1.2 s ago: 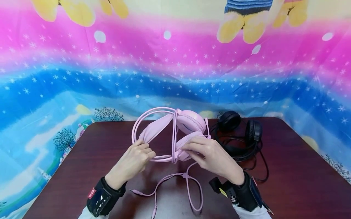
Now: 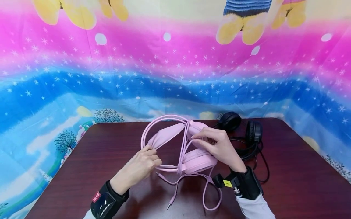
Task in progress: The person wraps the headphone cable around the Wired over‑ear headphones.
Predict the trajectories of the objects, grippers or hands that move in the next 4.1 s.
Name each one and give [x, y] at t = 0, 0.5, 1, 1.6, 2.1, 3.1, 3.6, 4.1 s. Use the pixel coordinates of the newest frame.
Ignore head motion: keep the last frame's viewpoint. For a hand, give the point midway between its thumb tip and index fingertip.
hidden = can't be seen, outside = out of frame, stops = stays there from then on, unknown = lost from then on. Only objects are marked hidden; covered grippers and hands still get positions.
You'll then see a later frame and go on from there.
right hand: [195, 142] [206, 130] [209, 127] [216, 127] [223, 124] [235, 121] unknown

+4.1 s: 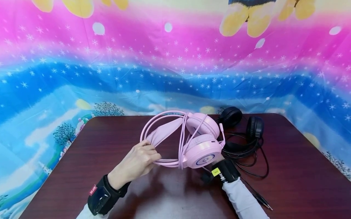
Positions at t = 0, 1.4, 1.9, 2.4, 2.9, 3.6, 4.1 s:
pink wired over-ear headphones: [183, 139] [178, 132] [169, 123] [165, 123] [166, 124] [172, 130] [175, 135]
left hand: [156, 160] [154, 154] [149, 148] [147, 147] [147, 149] [148, 153] [150, 156]

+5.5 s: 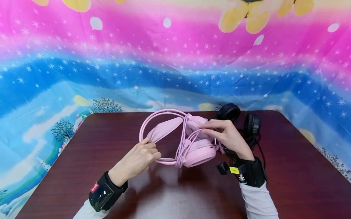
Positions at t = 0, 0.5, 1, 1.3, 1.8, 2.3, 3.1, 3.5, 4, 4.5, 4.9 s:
pink wired over-ear headphones: [183, 138] [185, 140] [187, 142] [187, 142] [187, 141] [189, 149] [186, 144] [175, 137] [171, 136] [168, 139] [164, 139]
left hand: [153, 157] [153, 159] [155, 161] [155, 161] [156, 162] [158, 165] [153, 159] [150, 156] [149, 154] [145, 155] [145, 157]
right hand: [201, 130] [206, 124] [215, 123] [215, 125] [213, 121] [213, 128] [201, 122] [185, 117] [177, 118] [174, 121] [175, 121]

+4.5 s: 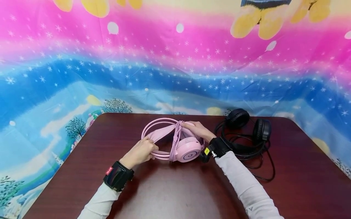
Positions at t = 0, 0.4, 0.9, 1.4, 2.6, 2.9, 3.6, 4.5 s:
pink wired over-ear headphones: [175, 141] [173, 141] [172, 142] [167, 137] [171, 136] stops
black wired over-ear headphones: [245, 135] [245, 135] [245, 135] [245, 135] [244, 134] [243, 134] [242, 133] [240, 119]
left hand: [153, 156] [153, 157] [162, 162] [157, 156] [235, 151] [233, 151] [228, 145] [209, 116]
right hand: [183, 124] [183, 123] [188, 140] [191, 139] [234, 152] [237, 153] [231, 151] [218, 146]

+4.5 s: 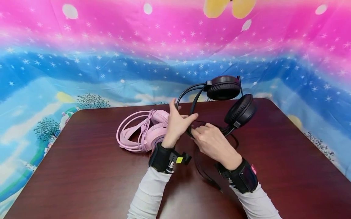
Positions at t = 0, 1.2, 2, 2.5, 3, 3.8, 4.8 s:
black wired over-ear headphones: [216, 107] [164, 108] [178, 105] [173, 112] [166, 114] [156, 115] [178, 134]
left hand: [187, 105] [130, 113] unknown
right hand: [196, 136] [193, 125] [204, 125] [204, 130] [198, 128] unknown

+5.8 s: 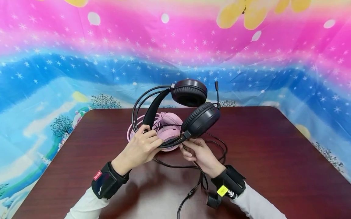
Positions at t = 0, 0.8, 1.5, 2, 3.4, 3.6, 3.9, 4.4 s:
black wired over-ear headphones: [177, 116] [173, 117] [190, 134] [190, 136] [188, 132] [186, 129] [185, 127] [185, 125]
left hand: [160, 146] [154, 145] [162, 158] [163, 161] [161, 157] [160, 153] [160, 152] [163, 150]
right hand: [182, 143] [193, 146] [205, 105] [198, 105] [206, 129] [209, 126] [192, 135] [183, 135]

